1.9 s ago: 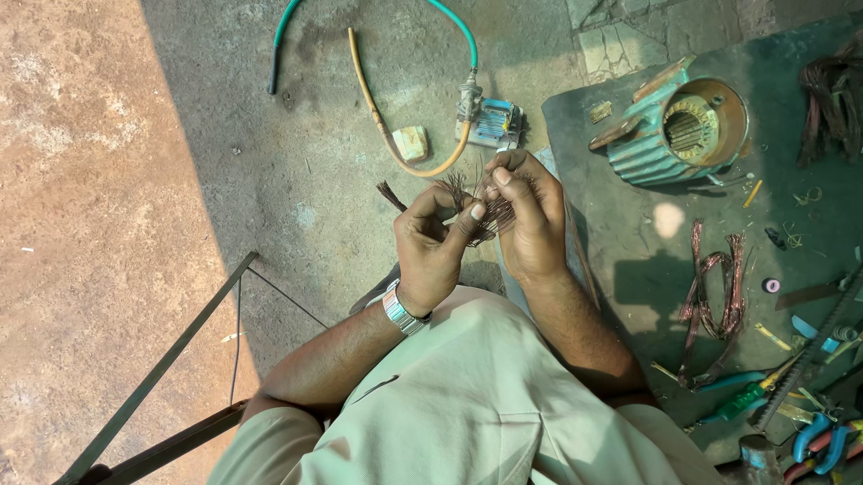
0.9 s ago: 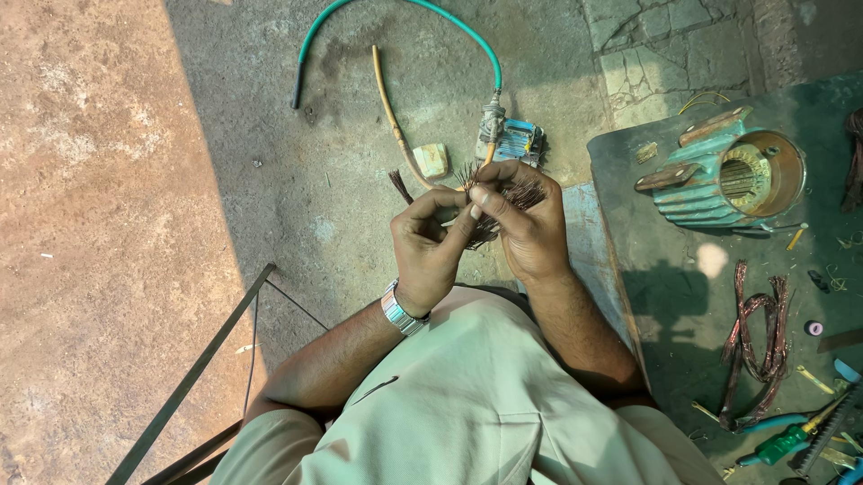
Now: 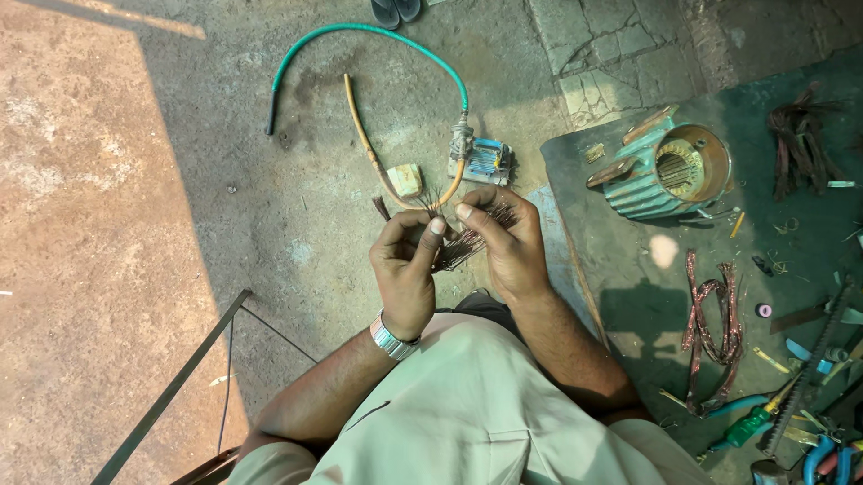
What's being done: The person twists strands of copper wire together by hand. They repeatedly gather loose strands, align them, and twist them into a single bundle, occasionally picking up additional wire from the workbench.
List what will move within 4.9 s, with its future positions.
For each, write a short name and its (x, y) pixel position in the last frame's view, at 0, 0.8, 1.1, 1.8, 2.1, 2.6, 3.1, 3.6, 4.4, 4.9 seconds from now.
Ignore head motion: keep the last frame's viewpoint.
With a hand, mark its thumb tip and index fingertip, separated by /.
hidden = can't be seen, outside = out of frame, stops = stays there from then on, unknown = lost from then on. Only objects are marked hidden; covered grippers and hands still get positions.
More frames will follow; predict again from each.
right hand: (466, 210)/(466, 204) (466, 215)/(464, 212) (460, 223)/(475, 214) (467, 212)/(465, 217) (455, 228)/(470, 217) (468, 212)/(465, 207) (461, 221)/(465, 206) (467, 215)/(467, 208) (472, 210)/(471, 210) (464, 215)/(463, 210)

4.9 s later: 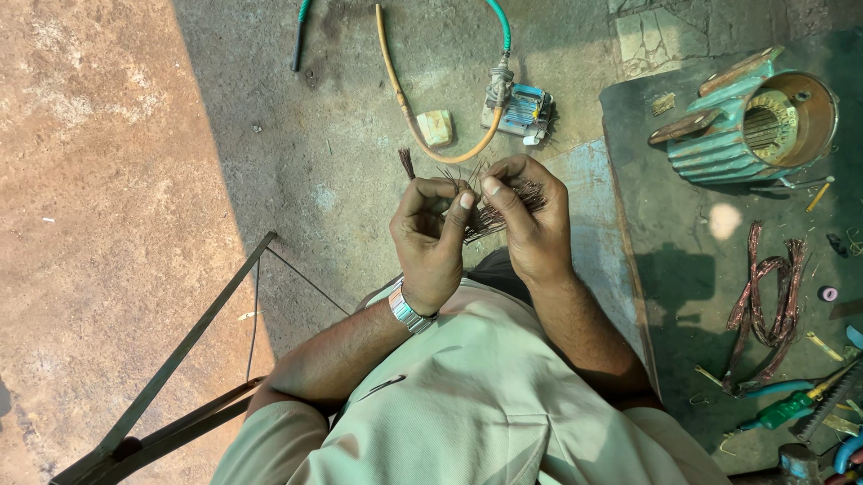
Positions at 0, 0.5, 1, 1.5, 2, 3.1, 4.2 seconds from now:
copper wire bundle with frayed end: (481, 218) (486, 224) (511, 225) (580, 233) (679, 248) (757, 281) (600, 288)
left hand: (468, 199)/(460, 196) (478, 208)/(470, 201) (503, 202)/(504, 201) (573, 214)/(572, 210) (667, 229)/(667, 224) (735, 259)/(733, 256) (592, 290)/(585, 295)
right hand: (490, 184)/(490, 179) (487, 195)/(488, 178) (518, 193)/(530, 193) (589, 199)/(590, 198) (685, 216)/(679, 220) (779, 257)/(773, 254) (598, 255)/(604, 249)

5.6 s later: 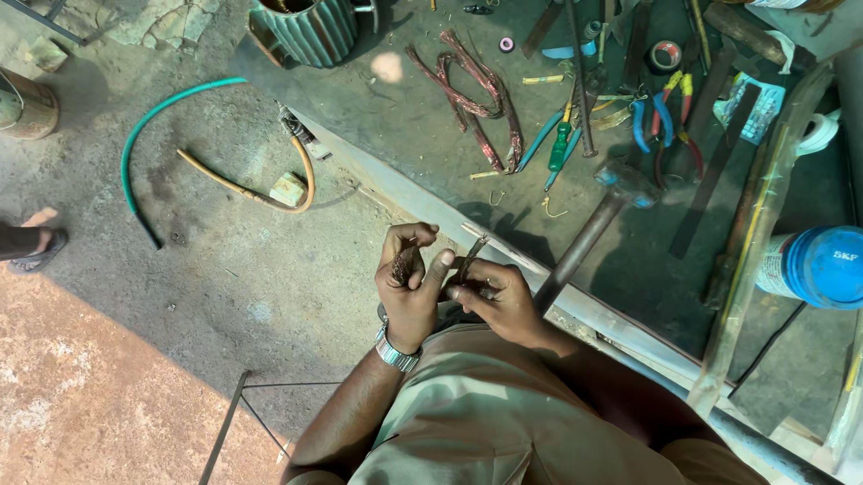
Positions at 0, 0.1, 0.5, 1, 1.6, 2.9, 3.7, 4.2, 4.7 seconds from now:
copper wire bundle with frayed end: (429, 273) (456, 271) (465, 259) (436, 217) (403, 156) stops
V-shaped copper wire bundle: (458, 97) (458, 97) (458, 97) (458, 97) (458, 97) (478, 122) (372, 126) (373, 130) (385, 129)
bent copper wire bundle: (475, 128) (475, 128) (475, 128) (475, 128) (475, 128) (583, 153) (529, 145) stops
dark bent copper wire bundle: (514, 132) (514, 132) (514, 132) (514, 132) (514, 132) (599, 185) (557, 157) (593, 171) (601, 191)
left hand: (446, 259)/(430, 273) (484, 258)/(455, 275) (498, 243)/(469, 271) (462, 198)/(446, 210) (357, 148)/(344, 123) (477, 115)/(473, 93) (354, 118)/(349, 106) (360, 119)/(355, 108) (378, 119)/(372, 111)
right hand: (453, 292)/(450, 284) (480, 283)/(469, 264) (482, 280)/(476, 248) (447, 255)/(443, 240) (465, 177)/(477, 161) (596, 172)/(599, 158) (544, 180)/(569, 124) (576, 191)/(608, 128) (622, 176)/(635, 156)

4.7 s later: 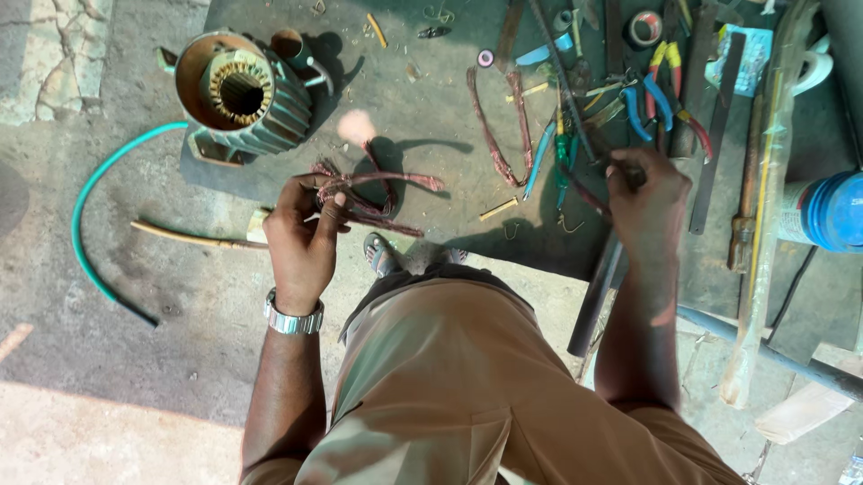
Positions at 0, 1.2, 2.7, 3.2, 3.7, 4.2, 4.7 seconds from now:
V-shaped copper wire bundle: (353, 195) (350, 176) (193, 347) outside outside outside outside
dark bent copper wire bundle: (593, 186) (487, 137) stops
left hand: (343, 194)/(334, 186) (351, 195)/(336, 164) (232, 318)/(211, 308) (42, 443)/(74, 435) outside outside outside
right hand: (613, 169)/(623, 147) (593, 175)/(587, 163) (276, 266)/(267, 258) (199, 387)/(185, 377) (82, 465)/(70, 468) outside outside

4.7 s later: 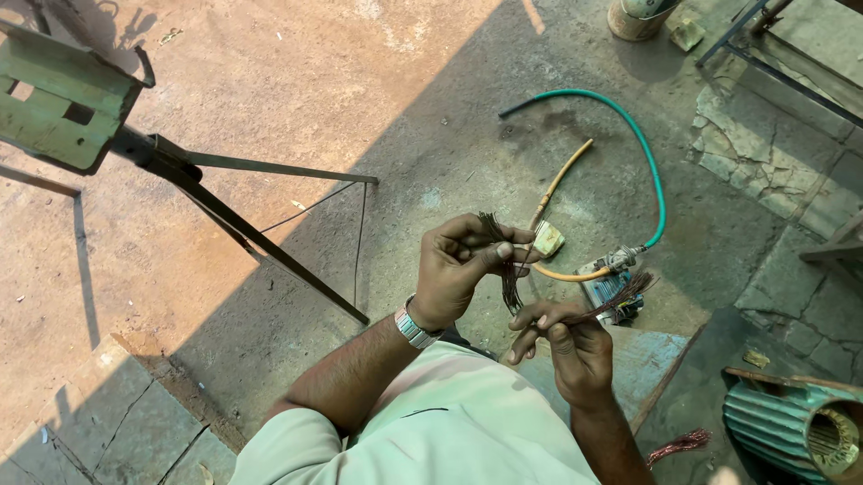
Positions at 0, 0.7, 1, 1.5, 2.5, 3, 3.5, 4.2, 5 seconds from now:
V-shaped copper wire bundle: (526, 303) (618, 402) outside outside (691, 453) (658, 388) (651, 335) (638, 322) (657, 318)
left hand: (503, 244)/(503, 240) (600, 264)/(621, 264) (633, 279)/(653, 284) (637, 310)/(647, 315) (660, 385)/(683, 382) (675, 365)/(700, 379) (650, 333)/(661, 346) (633, 309)/(640, 324) (633, 322)/(629, 327)
right hand: (559, 329)/(544, 324) (663, 409)/(632, 408) outside outside outside/(697, 466) (669, 407)/(661, 393) (663, 342)/(669, 334) (649, 317)/(654, 309) (668, 326)/(629, 295)

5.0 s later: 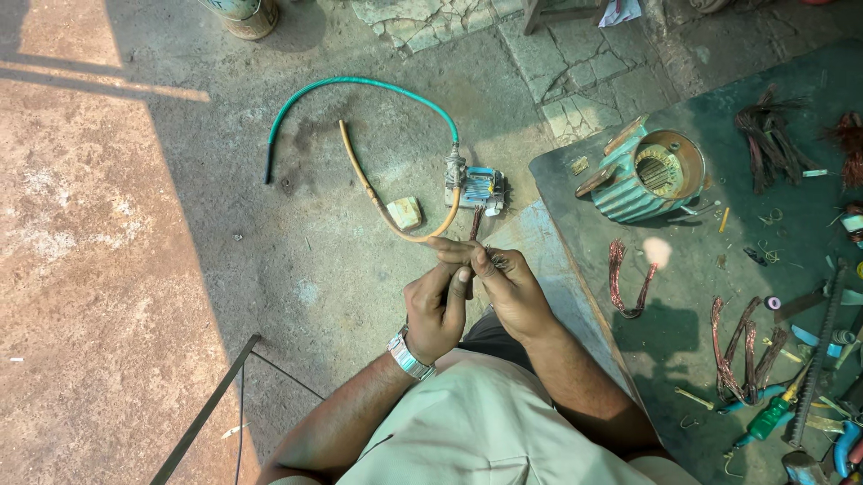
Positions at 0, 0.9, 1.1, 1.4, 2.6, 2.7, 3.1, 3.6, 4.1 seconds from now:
V-shaped copper wire bundle: (472, 249) (455, 260) (451, 262) stops
left hand: (464, 269)/(468, 273) (462, 267)/(467, 261) (471, 271)/(465, 263) (470, 268)/(457, 252) (469, 270)/(472, 267) stops
right hand: (480, 252)/(442, 256) (473, 264)/(462, 237) (481, 255)/(472, 249) (488, 258)/(480, 247) (488, 258)/(483, 253) (490, 259)/(486, 253) (492, 259)/(487, 252) (501, 250)/(504, 255) (484, 262)/(478, 248)

